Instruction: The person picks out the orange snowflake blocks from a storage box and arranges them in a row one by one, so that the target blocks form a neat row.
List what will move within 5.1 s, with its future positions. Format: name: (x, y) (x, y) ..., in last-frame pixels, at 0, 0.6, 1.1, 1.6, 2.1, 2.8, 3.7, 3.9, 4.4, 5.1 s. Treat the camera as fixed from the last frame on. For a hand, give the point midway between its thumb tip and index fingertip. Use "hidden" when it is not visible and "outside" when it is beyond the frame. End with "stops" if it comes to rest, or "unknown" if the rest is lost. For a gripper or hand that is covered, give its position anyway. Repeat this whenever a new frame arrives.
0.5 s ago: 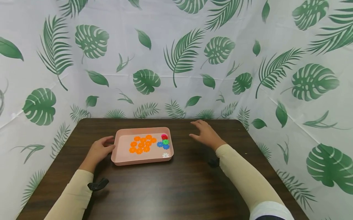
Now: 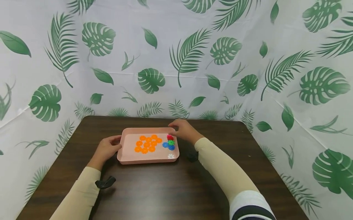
orange snowflake block: (148, 140) (148, 140) (148, 140) (151, 138) (153, 137) (178, 131) (198, 139) stops
right hand: (170, 131) (154, 137) (153, 142) (154, 143) (156, 139) (181, 132) (201, 140) (201, 141) (201, 142) (190, 130)

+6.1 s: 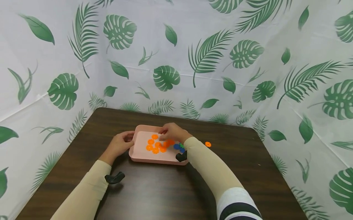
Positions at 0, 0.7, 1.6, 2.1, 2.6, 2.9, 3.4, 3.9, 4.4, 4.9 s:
orange snowflake block: (158, 145) (158, 145) (158, 145) (159, 145) (161, 142) (167, 137) (186, 131) (207, 137) (215, 143) (215, 144)
right hand: (161, 137) (160, 145) (160, 145) (161, 146) (162, 143) (168, 139) (188, 133) (209, 138) (216, 144) (216, 146)

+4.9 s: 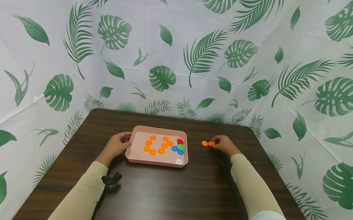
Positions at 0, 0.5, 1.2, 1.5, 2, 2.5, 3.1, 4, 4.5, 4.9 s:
orange snowflake block: (148, 143) (148, 143) (148, 143) (148, 143) (148, 143) (148, 143) (148, 143) (148, 143) (150, 140) (160, 134)
right hand: (213, 145) (213, 144) (199, 131) (189, 130) (172, 131) (160, 135) (151, 140) (151, 145) (152, 141) (161, 135)

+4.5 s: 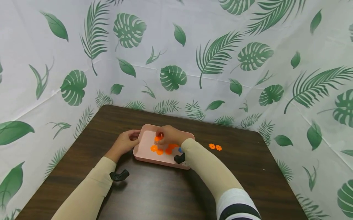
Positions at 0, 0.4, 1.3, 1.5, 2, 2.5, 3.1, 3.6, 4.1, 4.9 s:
orange snowflake block: (158, 139) (167, 134) (205, 134) (215, 137) (224, 146) (225, 149) stops
right hand: (159, 140) (169, 135) (207, 135) (216, 138) (226, 147) (226, 149) (225, 146) (211, 134) (188, 132) (163, 137)

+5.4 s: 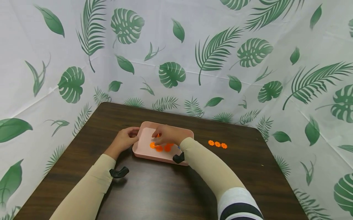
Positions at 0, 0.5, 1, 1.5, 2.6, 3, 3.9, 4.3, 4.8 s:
orange snowflake block: (153, 145) (153, 145) (153, 146) (157, 139) (187, 129) (199, 129) (230, 140) (231, 144) (231, 146)
right hand: (155, 141) (154, 146) (155, 148) (158, 141) (188, 131) (200, 131) (231, 141) (232, 145) (232, 148)

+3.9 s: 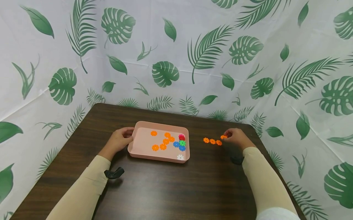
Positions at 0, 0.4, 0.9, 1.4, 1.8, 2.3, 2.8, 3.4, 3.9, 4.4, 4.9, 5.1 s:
right hand: (225, 138) (227, 142) (227, 144) (227, 145) (226, 141) (218, 132) (201, 126) (181, 126) (165, 134) (157, 143) (157, 148) (158, 149)

